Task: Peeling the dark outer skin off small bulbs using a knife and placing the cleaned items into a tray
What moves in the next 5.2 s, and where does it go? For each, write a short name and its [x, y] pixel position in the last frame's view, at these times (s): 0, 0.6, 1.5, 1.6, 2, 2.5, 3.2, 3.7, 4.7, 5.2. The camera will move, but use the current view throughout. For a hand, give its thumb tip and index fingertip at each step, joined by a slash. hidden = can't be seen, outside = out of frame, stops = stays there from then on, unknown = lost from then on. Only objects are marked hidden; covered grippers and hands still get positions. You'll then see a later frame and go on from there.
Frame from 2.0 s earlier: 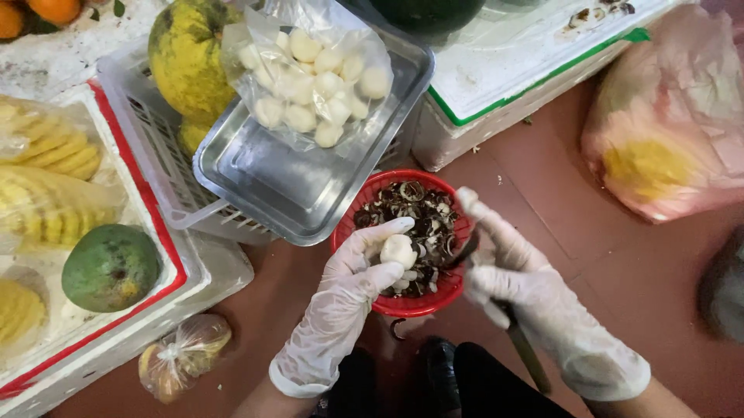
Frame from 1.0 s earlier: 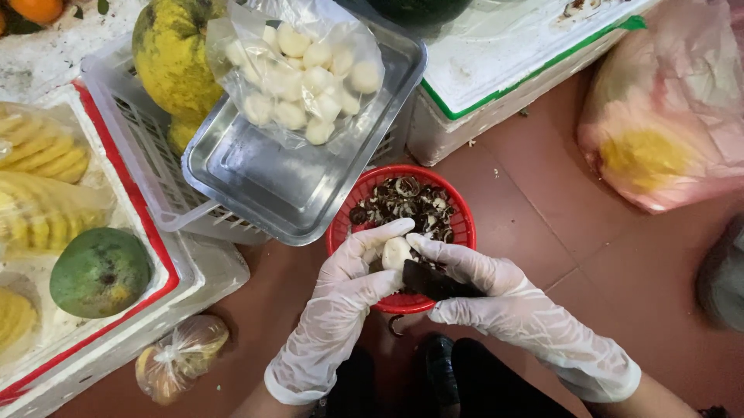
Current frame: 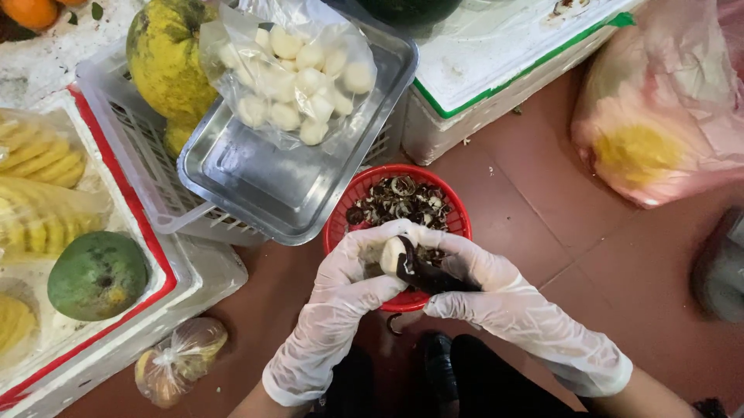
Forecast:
dark-bladed knife: [446, 282] [448, 284] [448, 275] [448, 279] [465, 283] [443, 288] stops
left hand: [405, 278]/[404, 228] [403, 293]/[410, 235] [401, 281]/[410, 235] [404, 276]/[409, 233] [393, 274]/[401, 228] [407, 274]/[402, 227] [381, 258]/[396, 237] [382, 260]/[397, 242] [387, 265]/[401, 246] [385, 269]/[401, 246]
right hand: [430, 309]/[411, 236] [437, 307]/[417, 253] [433, 299]/[421, 245] [438, 298]/[419, 250] [447, 291]/[418, 218] [425, 316]/[408, 242] [420, 323]/[411, 234] [426, 315]/[421, 237] [427, 318]/[413, 249] [430, 324]/[414, 253]

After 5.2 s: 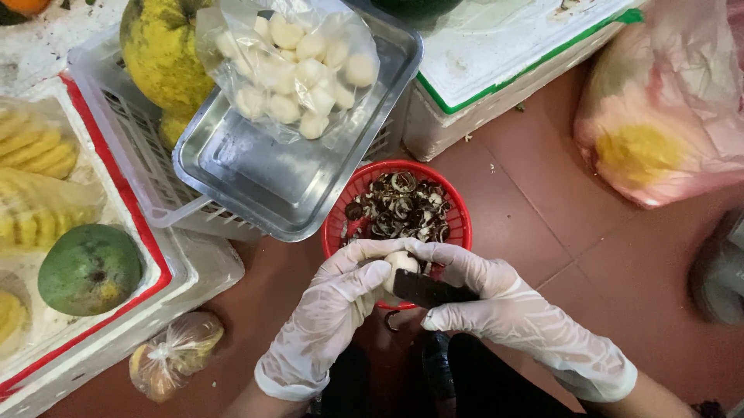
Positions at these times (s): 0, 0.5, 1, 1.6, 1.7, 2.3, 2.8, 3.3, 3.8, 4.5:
small white partly peeled bulb: [400, 265] [398, 270] [400, 290] [395, 264] [395, 263] [401, 274] [400, 266] [395, 257] stops
dark-bladed knife: [443, 294] [443, 295] [451, 300] [444, 295] [444, 294] [460, 303] [460, 301] [443, 293] [444, 285] [480, 294]
left hand: [384, 268]/[400, 245] [388, 276]/[400, 252] [391, 286]/[410, 257] [411, 283]/[407, 237] [406, 278]/[408, 237] [410, 282]/[411, 241] [405, 280]/[407, 234] [410, 281]/[401, 230] [411, 287]/[402, 233] [403, 285]/[402, 228]
right hand: [429, 325]/[413, 252] [424, 324]/[407, 257] [442, 323]/[430, 276] [433, 325]/[411, 254] [432, 325]/[414, 251] [440, 304]/[423, 265] [453, 308]/[422, 261] [422, 318]/[407, 244] [429, 310]/[412, 252] [458, 284]/[437, 208]

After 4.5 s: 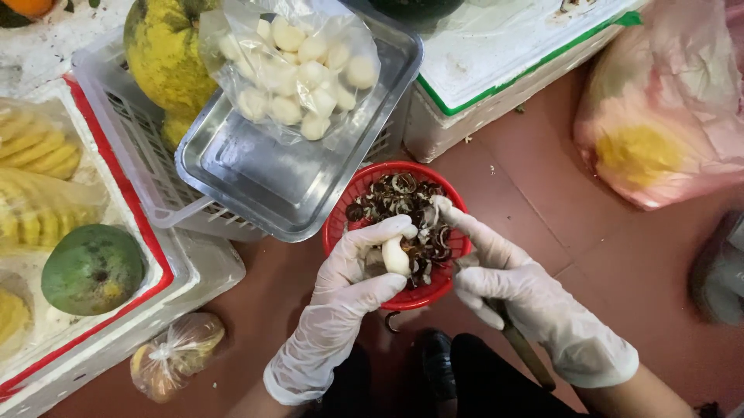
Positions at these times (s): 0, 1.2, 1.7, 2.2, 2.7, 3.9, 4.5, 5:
dark-bladed knife: [479, 290] [444, 287] [448, 276] [472, 285] [443, 289] [445, 278] stops
left hand: [403, 281]/[402, 225] [404, 276]/[393, 229] [410, 276]/[401, 231] [394, 255]/[405, 217] [391, 257]/[394, 219] [376, 247]/[388, 219] [383, 253]/[387, 221] [386, 253]/[391, 220]
right hand: [458, 280]/[437, 206] [419, 309]/[406, 242] [423, 295]/[401, 239] [451, 269]/[431, 221] [431, 313]/[417, 247] [429, 298]/[422, 216] [426, 303]/[405, 232] [426, 301]/[407, 232]

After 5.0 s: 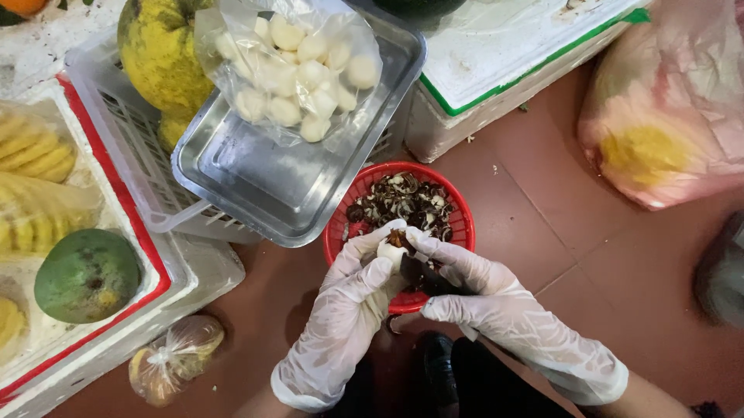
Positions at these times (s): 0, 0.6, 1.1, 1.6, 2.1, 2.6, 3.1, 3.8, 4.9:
dark-bladed knife: [444, 288] [445, 284] [452, 289] [472, 293] [438, 289] stops
left hand: [387, 261]/[392, 225] [382, 262]/[395, 231] [374, 251]/[392, 228] [377, 248]/[396, 225] [371, 246]/[394, 231] [375, 253]/[379, 247] [380, 255]/[391, 241] [365, 244]/[394, 232] [374, 251]/[393, 242]
right hand: [429, 313]/[409, 240] [432, 307]/[414, 242] [437, 292]/[415, 244] [449, 279]/[424, 243] [422, 315]/[409, 243] [429, 319]/[415, 254] [433, 307]/[416, 258] [429, 319]/[414, 252] [431, 318]/[417, 252]

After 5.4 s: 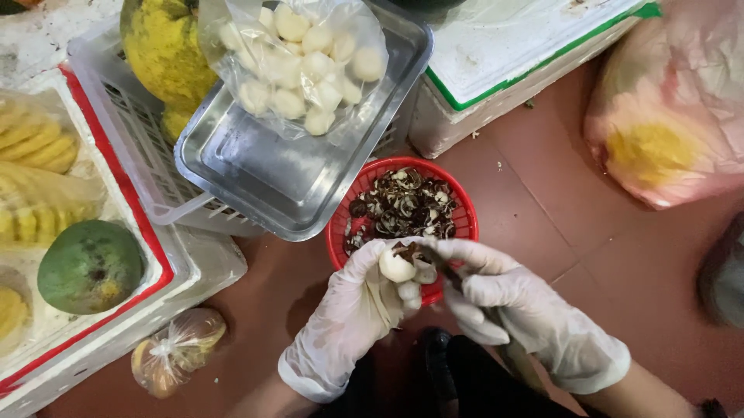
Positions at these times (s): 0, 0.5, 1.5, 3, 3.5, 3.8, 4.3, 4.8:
small white partly peeled bulb: [398, 264] [393, 256] [399, 257] [397, 247] stops
left hand: [381, 240]/[421, 241] [377, 235]/[420, 236] [386, 250]/[407, 229] [396, 258]/[393, 226] stops
right hand: [468, 290]/[426, 246] [445, 307]/[435, 216] [437, 323]/[413, 241] [441, 308]/[417, 246] [449, 315]/[421, 246] [449, 307]/[421, 252] [455, 314]/[422, 257] [447, 310]/[422, 253]

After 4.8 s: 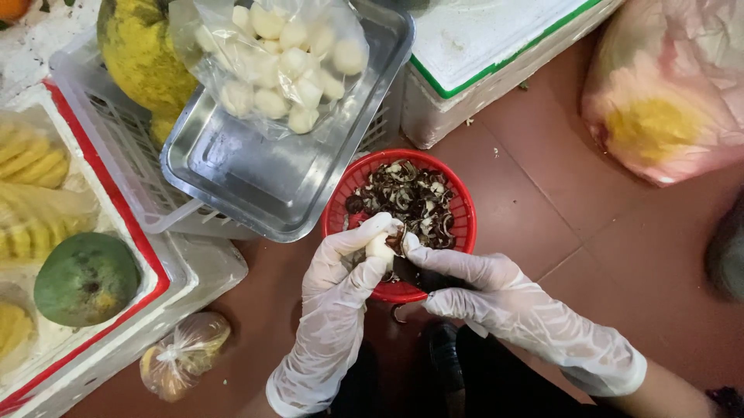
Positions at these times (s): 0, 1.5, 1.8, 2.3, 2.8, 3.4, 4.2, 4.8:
small white partly peeled bulb: [382, 246] [385, 261] [389, 263] [394, 264] [390, 260] [390, 266] [388, 257] [387, 255]
dark-bladed knife: [438, 282] [439, 295] [441, 288] [463, 298] [444, 295] [441, 290] [483, 277] [443, 290]
left hand: [383, 257]/[377, 221] [389, 274]/[384, 228] [396, 278]/[386, 230] [387, 285]/[388, 227] [371, 265]/[396, 227] [375, 270]/[398, 232] [363, 271]/[398, 223] [368, 255]/[391, 220]
right hand: [436, 306]/[410, 249] [428, 323]/[405, 245] [423, 316]/[398, 246] [458, 292]/[418, 252] [435, 319]/[407, 252] [435, 318]/[407, 261] [466, 276]/[441, 236] [431, 318]/[406, 246]

